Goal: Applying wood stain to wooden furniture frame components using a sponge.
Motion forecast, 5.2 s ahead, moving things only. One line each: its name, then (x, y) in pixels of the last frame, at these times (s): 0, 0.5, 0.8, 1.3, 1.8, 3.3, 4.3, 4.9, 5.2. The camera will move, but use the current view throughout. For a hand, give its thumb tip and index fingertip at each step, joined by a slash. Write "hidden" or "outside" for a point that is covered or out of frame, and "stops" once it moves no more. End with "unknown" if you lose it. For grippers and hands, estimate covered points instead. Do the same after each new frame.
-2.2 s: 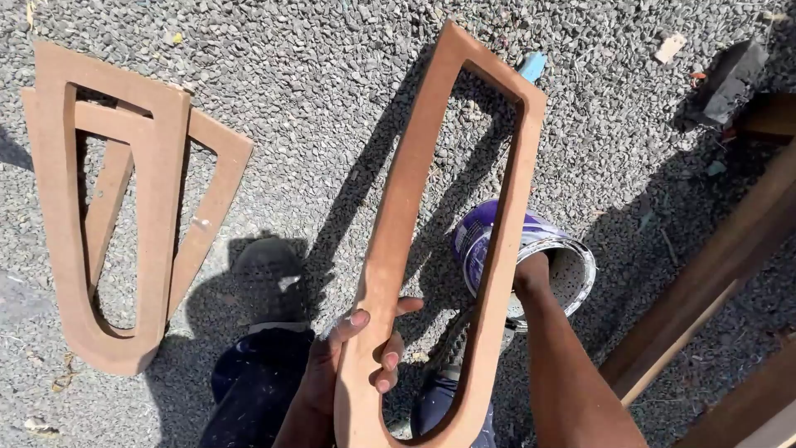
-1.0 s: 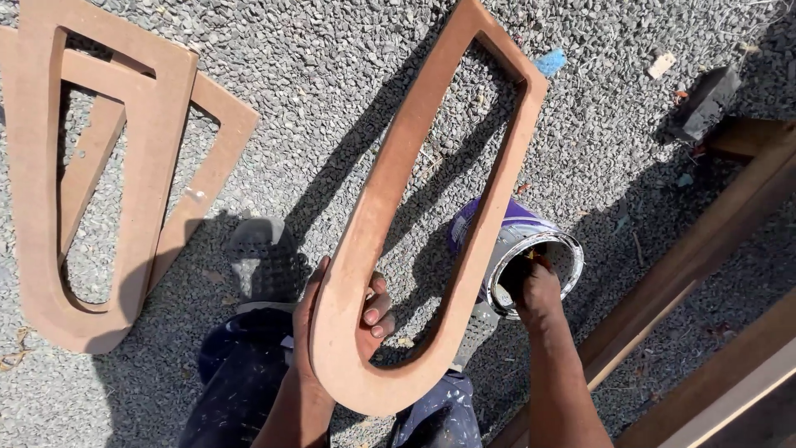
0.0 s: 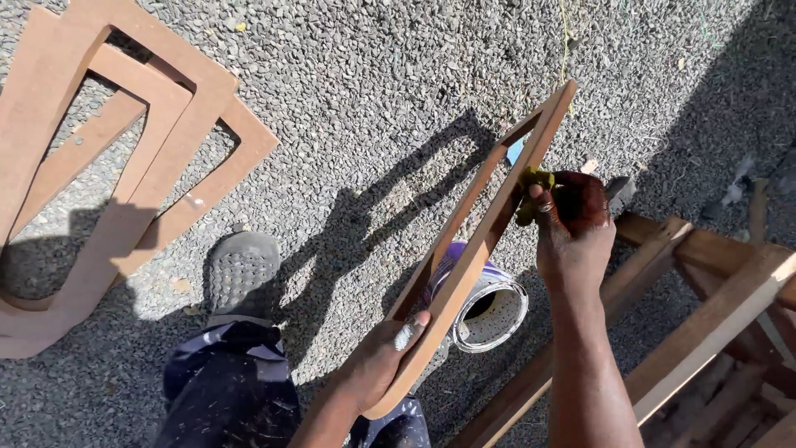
U-shaped wooden frame: (473, 255) (484, 247) (486, 241) (473, 255) (468, 267) (486, 232) (481, 163) (485, 175) (455, 157)
yellow stain-soaked sponge: (534, 193) (529, 165) (471, 312) (498, 303) (531, 221) (535, 330) (469, 313) (463, 339) (446, 347)
left hand: (424, 331)/(419, 319) (442, 312)/(443, 357) (453, 339)/(456, 354) (455, 333)/(442, 368) (451, 344)/(420, 371) (453, 315)/(457, 348) (468, 269)/(453, 314) (448, 240)/(453, 297) (419, 243)/(453, 273)
right hand: (537, 194)/(547, 189) (528, 171)/(529, 179) (471, 317)/(487, 316) (495, 320)/(494, 297) (542, 240)/(517, 236) (539, 352)/(546, 341) (467, 331)/(470, 324) (449, 353)/(453, 344) (429, 382)/(443, 355)

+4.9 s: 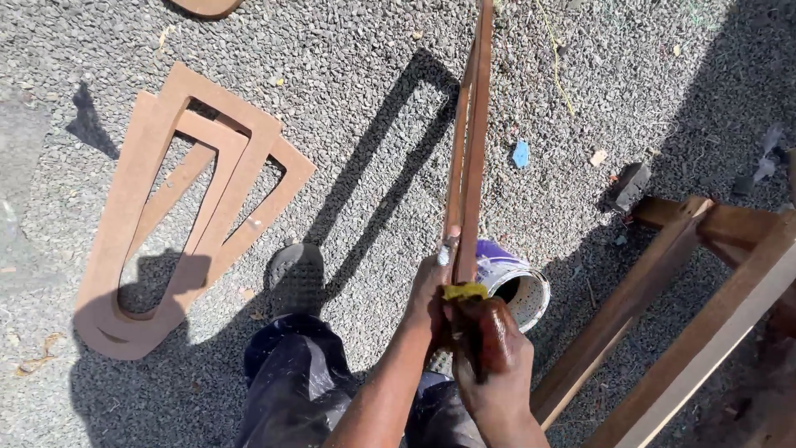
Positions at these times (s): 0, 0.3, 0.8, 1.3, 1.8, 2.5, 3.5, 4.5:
U-shaped wooden frame: (469, 168) (449, 159) (434, 166) (436, 174) (422, 179) (418, 183) (416, 193) (431, 191)
yellow stain-soaked sponge: (464, 294) (454, 304) (446, 323) (456, 323) (455, 322) (526, 287) (491, 320) (481, 314)
left hand: (448, 222)/(455, 265) (429, 231)/(459, 252) (413, 210)/(443, 251) (407, 214)/(429, 248) (399, 216)/(417, 241) (383, 219)/(397, 242) (350, 239)/(408, 228) (364, 254)/(404, 239)
right hand: (454, 305)/(457, 298) (443, 332)/(452, 310) (430, 339)/(429, 330) (439, 339)/(444, 346) (456, 341)/(448, 341) (525, 309)/(522, 297) (496, 320)/(511, 316) (494, 307)/(496, 316)

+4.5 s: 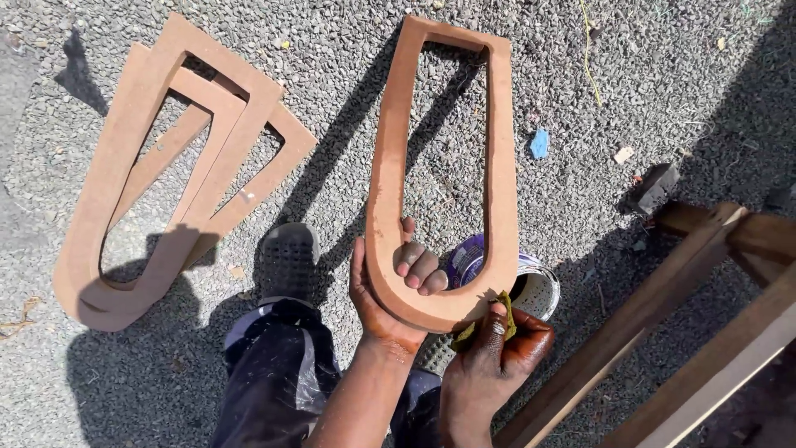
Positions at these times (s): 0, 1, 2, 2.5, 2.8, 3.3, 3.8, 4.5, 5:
U-shaped wooden frame: (444, 174) (430, 166) (477, 185) (466, 186) (469, 187) (478, 189) (486, 187) (496, 186) (516, 175)
yellow stain-soaked sponge: (489, 320) (480, 264) hidden hidden hidden hidden (507, 298) (511, 311) (510, 317)
left hand: (362, 239)/(408, 226) (447, 265)/(443, 280) (494, 262)/(489, 301) (488, 269)/(481, 289) (489, 268)/(482, 293) (497, 263)/(476, 297) (497, 258)/(483, 294) (515, 250)/(490, 286) (535, 235)/(519, 271)
right hand: (505, 314)/(506, 323) (465, 254)/(485, 251) (499, 285)/(492, 288) (492, 295)/(488, 307) (504, 305)/(503, 314) (488, 300)/(503, 289) (521, 295)/(511, 294) (497, 319)/(501, 320) (509, 314)/(498, 327)

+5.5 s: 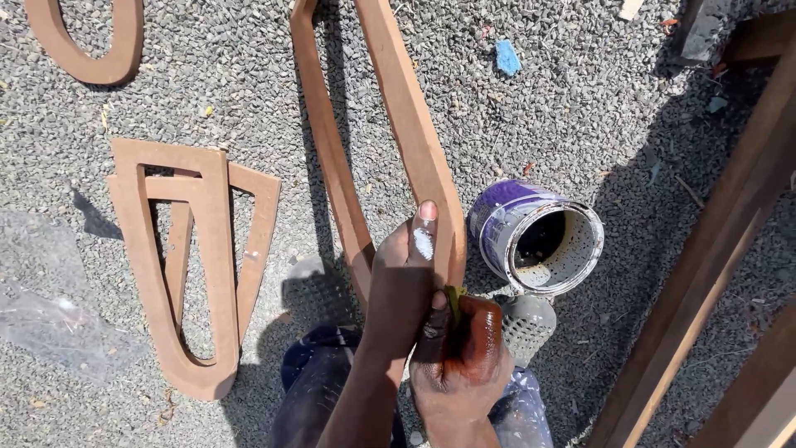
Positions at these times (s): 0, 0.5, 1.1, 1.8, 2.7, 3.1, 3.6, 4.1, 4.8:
U-shaped wooden frame: (379, 156) (375, 151) (374, 167) (363, 166) (356, 167) (381, 176) (358, 178) (365, 197) (396, 215)
yellow stain-soaked sponge: (454, 302) (463, 224) (455, 274) (421, 199) (419, 233) (460, 259) (498, 284) hidden hidden
left hand: (430, 244)/(440, 249) (431, 218)/(453, 246) (426, 238)/(433, 291) (411, 264)/(409, 313) (397, 255)/(411, 294) (401, 309)/(398, 260) (377, 255)/(416, 246) (374, 256)/(411, 276) (428, 291)/(440, 287)
right hand: (440, 306)/(446, 318) (459, 188)/(456, 206) (444, 279)/(452, 279) (411, 209)/(424, 216) (412, 237)/(416, 240) (427, 339)/(421, 322) (500, 281)/(509, 294) (545, 236)/(534, 246) (537, 234)/(534, 230)

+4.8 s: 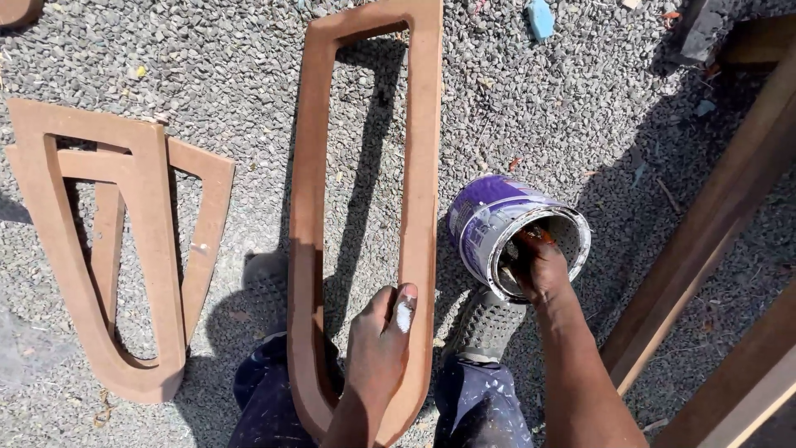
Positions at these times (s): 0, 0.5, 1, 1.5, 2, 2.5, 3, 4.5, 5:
U-shaped wooden frame: (364, 218) (361, 224) (372, 205) (383, 199) (379, 199) (375, 200) (366, 186) (372, 191) (285, 127)
yellow stain-soaked sponge: hidden hidden hidden (541, 244) (426, 224) (402, 186) (384, 58) outside (358, 224)
left hand: (399, 306)/(412, 300) (407, 280)/(415, 289) (393, 262)/(395, 299) (390, 256)/(419, 287) (394, 247)/(414, 256) (369, 304)/(375, 263) (385, 297)/(376, 279) (363, 281)/(356, 292) (242, 242)/(303, 264)
right hand: (516, 238)/(512, 233) (524, 239)/(525, 231) (526, 249)/(530, 232) (529, 243)/(548, 229) (414, 252)/(442, 217) (397, 190)/(418, 205) (377, 63)/(394, 61) (368, 39)/(369, 22) (362, 230)/(357, 213)

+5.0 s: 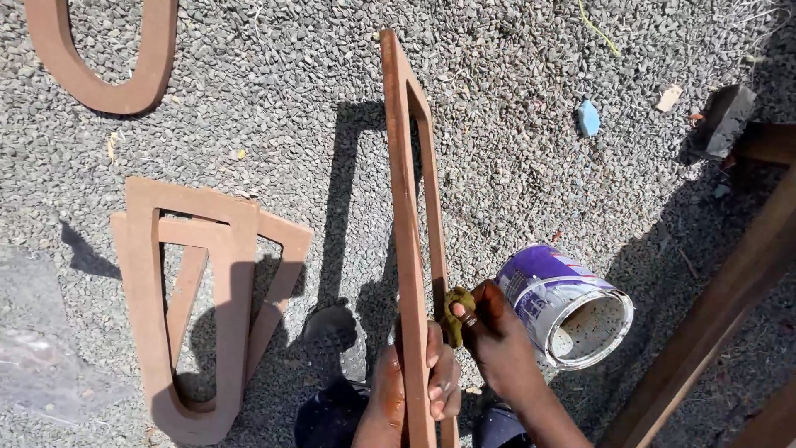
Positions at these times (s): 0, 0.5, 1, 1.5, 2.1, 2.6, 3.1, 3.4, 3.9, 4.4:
U-shaped wooden frame: (419, 243) (425, 269) (450, 261) (447, 272) (439, 301) (452, 287) (475, 275) (481, 275) (497, 294) (532, 332)
yellow stain-soaked sponge: (456, 311) (399, 254) (496, 267) (577, 364) (496, 315) hidden hidden hidden hidden (579, 338)
left hand: (395, 349)/(433, 361) (399, 351)/(430, 364) (443, 334)/(460, 335) (465, 349)/(458, 334) (487, 350)/(477, 338) (488, 340)/(481, 348) (511, 329)/(496, 348) (514, 324)/(503, 347) (495, 351)/(522, 353) (508, 351)/(546, 365)
right hand: (463, 319)/(453, 300) (393, 251)/(396, 244) (499, 269)/(504, 252) (579, 368)/(578, 359) (498, 321)/(491, 306) (562, 301)/(562, 288) (559, 317)/(564, 301) (550, 302)/(559, 311) (563, 325)/(570, 314) (586, 360)/(584, 342)

